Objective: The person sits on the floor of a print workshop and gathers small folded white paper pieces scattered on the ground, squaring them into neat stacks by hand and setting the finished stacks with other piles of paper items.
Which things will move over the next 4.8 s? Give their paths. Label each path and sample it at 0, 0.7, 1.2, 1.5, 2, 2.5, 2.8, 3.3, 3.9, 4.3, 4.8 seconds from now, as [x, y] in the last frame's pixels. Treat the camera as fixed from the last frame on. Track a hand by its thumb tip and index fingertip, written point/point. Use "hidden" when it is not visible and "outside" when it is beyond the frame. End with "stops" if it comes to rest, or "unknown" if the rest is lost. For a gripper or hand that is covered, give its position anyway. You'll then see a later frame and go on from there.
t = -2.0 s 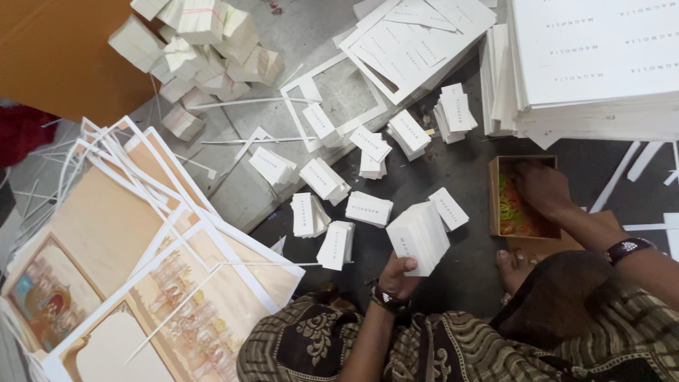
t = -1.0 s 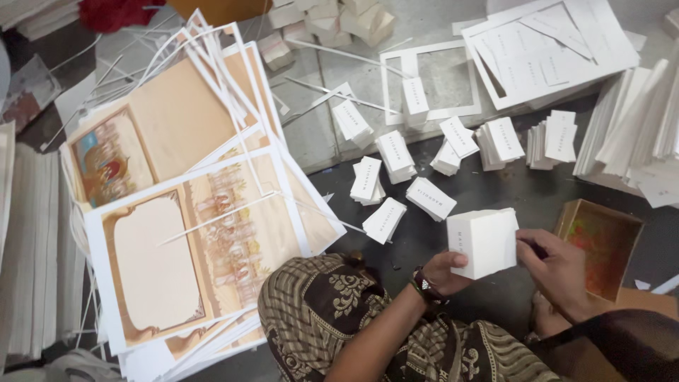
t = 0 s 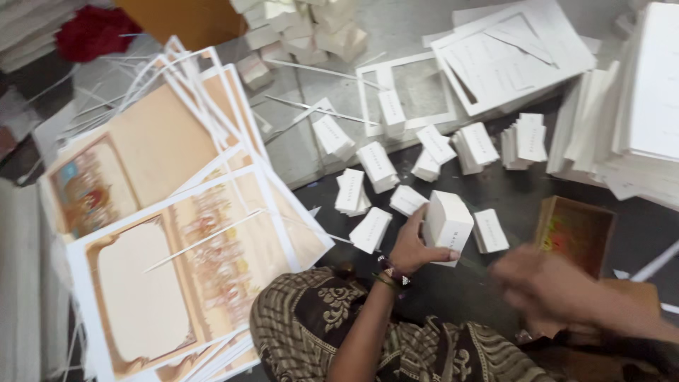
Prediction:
stack of white printed cards: [447, 226] [310, 96] [305, 97] stops
stack of white printed cards: [408, 202] [408, 202] [408, 202] [408, 202] [413, 205] [424, 236] [440, 251] [440, 244] stops
left hand: [454, 254]/[441, 207] [335, 115]/[289, 101] [330, 103]/[276, 92] [302, 108]/[275, 101] [401, 210]/[411, 206] [411, 227]/[428, 223] [435, 246]/[437, 238] [437, 235]/[434, 227] [451, 236]/[439, 227] [439, 233]/[437, 227] [429, 231]/[440, 228]
right hand: [501, 289]/[496, 273] [531, 282]/[525, 277] [512, 271]/[504, 267] [519, 286]/[507, 279] [409, 199]/[419, 187] [422, 239]/[422, 229] [442, 255]/[440, 236] [475, 233]/[494, 214] [484, 235]/[503, 210] [446, 252]/[457, 221] [445, 252]/[453, 228]

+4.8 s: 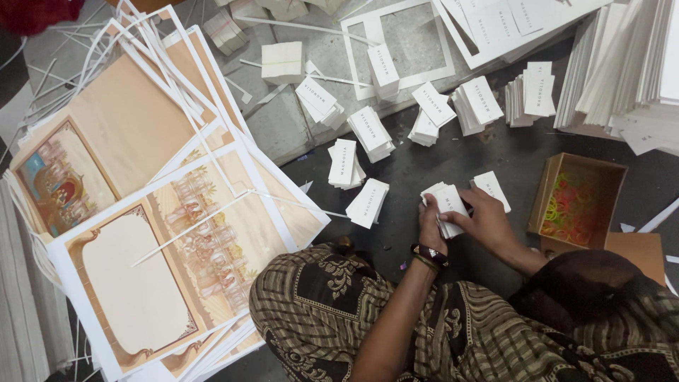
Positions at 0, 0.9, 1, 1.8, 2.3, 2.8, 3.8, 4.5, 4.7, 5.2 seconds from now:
stack of white printed cards: [446, 209] [434, 215] [433, 219] [432, 215] [440, 188] [451, 201] [447, 208] [446, 214] [440, 214] [435, 208]
left hand: [428, 196]/[439, 191] [404, 214]/[390, 180] [414, 211]/[399, 184] [425, 209]/[404, 189] [439, 177]/[424, 164] [439, 185]/[425, 168] [432, 198]/[424, 182] [431, 205]/[418, 184] [429, 203]/[418, 183] [422, 200]/[412, 179]
right hand: [445, 216]/[453, 191] [453, 233]/[429, 180] [451, 236]/[421, 189] [437, 219]/[448, 180] [430, 178]/[436, 148] [486, 186]/[503, 158] [491, 185]/[505, 155] [449, 196]/[432, 182] [440, 218]/[434, 181] [456, 230]/[423, 186]

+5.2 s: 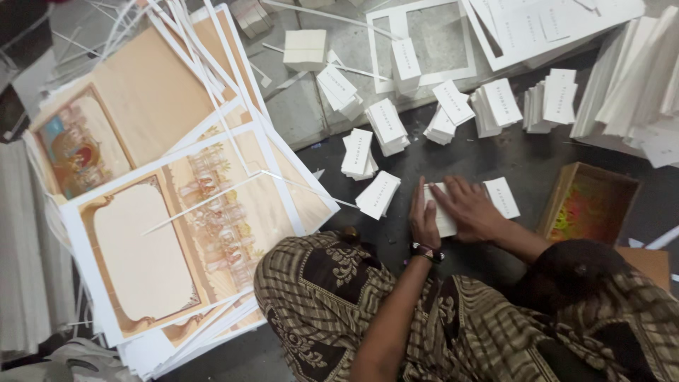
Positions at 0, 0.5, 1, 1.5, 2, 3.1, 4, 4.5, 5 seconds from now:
stack of white printed cards: [442, 209] [448, 211] [446, 215] [445, 212] [438, 200] [447, 228] [452, 232] [458, 226] [433, 213]
left hand: [429, 200]/[421, 179] [433, 202]/[424, 182] [429, 208]/[417, 184] [426, 203]/[426, 184] [429, 221]/[402, 205] [419, 251]/[458, 220] [425, 258]/[465, 220] [444, 250]/[473, 219] [427, 232]/[439, 209]
right hand: [460, 233]/[431, 186] [456, 216]/[471, 169] [455, 215]/[464, 179] [454, 242]/[435, 185] [439, 227]/[440, 171] [485, 210]/[471, 189] [492, 204]/[478, 190] [495, 201]/[494, 185] [496, 189]/[491, 175]

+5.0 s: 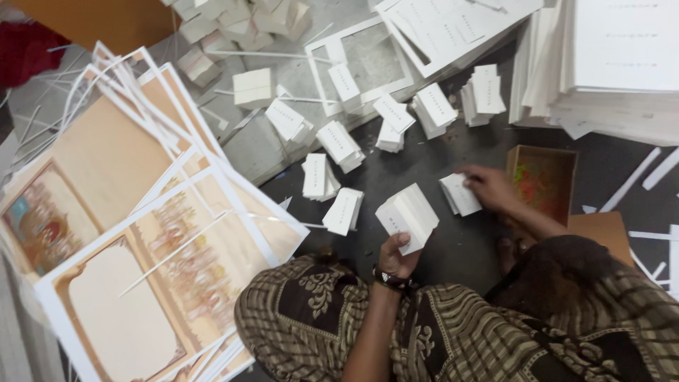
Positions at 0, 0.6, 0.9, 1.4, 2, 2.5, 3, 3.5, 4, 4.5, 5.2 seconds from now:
stack of white printed cards: [407, 218] [413, 219] [413, 227] [441, 232] [464, 258] [431, 204] [430, 217] [245, 87] [260, 83] [248, 80] [248, 80]
stack of white printed cards: [343, 211] [343, 211] [343, 211] [343, 211] [343, 211] [343, 211] [343, 211] [343, 211] [343, 211] [343, 211] [359, 204]
yellow rubber band: hidden hidden hidden hidden [494, 205] [445, 243] [436, 237] [247, 96] [247, 86] [248, 76] [248, 76]
left hand: [404, 237]/[413, 213] [407, 240]/[418, 215] [405, 248]/[418, 224] [422, 256]/[446, 229] [449, 293]/[471, 227] [445, 239]/[412, 179] [442, 250]/[417, 181] [276, 107]/[217, 87] [290, 92]/[233, 84] [297, 156]/[277, 148] [374, 180]/[362, 191]
right hand: [464, 182]/[457, 170] [539, 171]/[537, 165] [529, 169]/[531, 161] [473, 214]/[467, 210] [497, 188]/[496, 200] [487, 266]/[471, 254] [468, 220]/[458, 218] [491, 223]/[483, 221] [499, 249]/[493, 247] [479, 217]/[470, 219] [382, 205]/[397, 192]

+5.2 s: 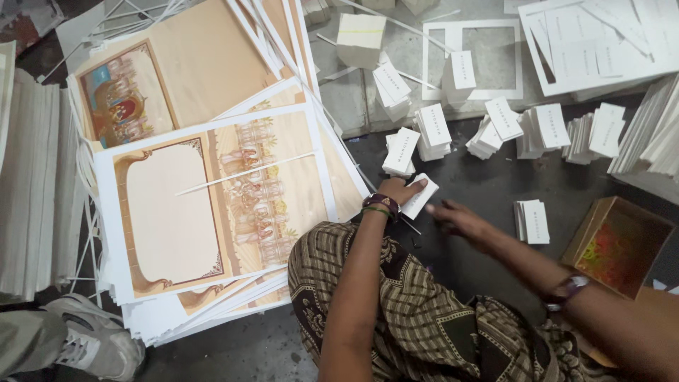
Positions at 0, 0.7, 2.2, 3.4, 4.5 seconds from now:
stack of white printed cards: [417, 196] [445, 208] [474, 204] stops
left hand: [429, 180]/[408, 187] [435, 181]/[447, 187] [453, 189]/[457, 171] [451, 191]/[454, 179] [450, 196]/[450, 174]
right hand: [428, 207]/[442, 200] [428, 203]/[436, 190] [502, 213]/[528, 189] [513, 154]/[526, 153] [486, 195]/[488, 173]

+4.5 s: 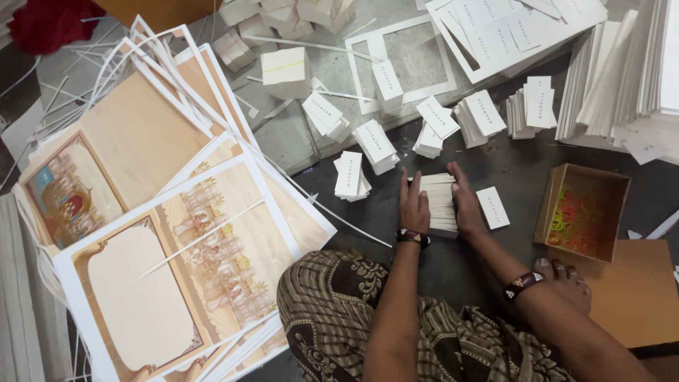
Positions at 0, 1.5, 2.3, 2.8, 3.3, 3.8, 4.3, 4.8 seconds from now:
stack of white printed cards: [438, 204] [435, 202] [438, 205] [429, 205] [431, 192] [436, 173] [436, 173] [432, 183]
left hand: [424, 193]/[418, 172] [427, 189]/[411, 171] [414, 197]/[408, 178] [412, 196]/[406, 177] [412, 183]/[392, 162] [456, 211]/[425, 147] [443, 199]/[442, 161] [434, 213]/[438, 174]
right hand: [454, 185]/[452, 162] [432, 228]/[423, 176] [445, 192]/[447, 161] [437, 224]/[417, 176] [430, 211]/[429, 158] [449, 204]/[427, 138] [499, 183]/[491, 146] [539, 188]/[545, 178]

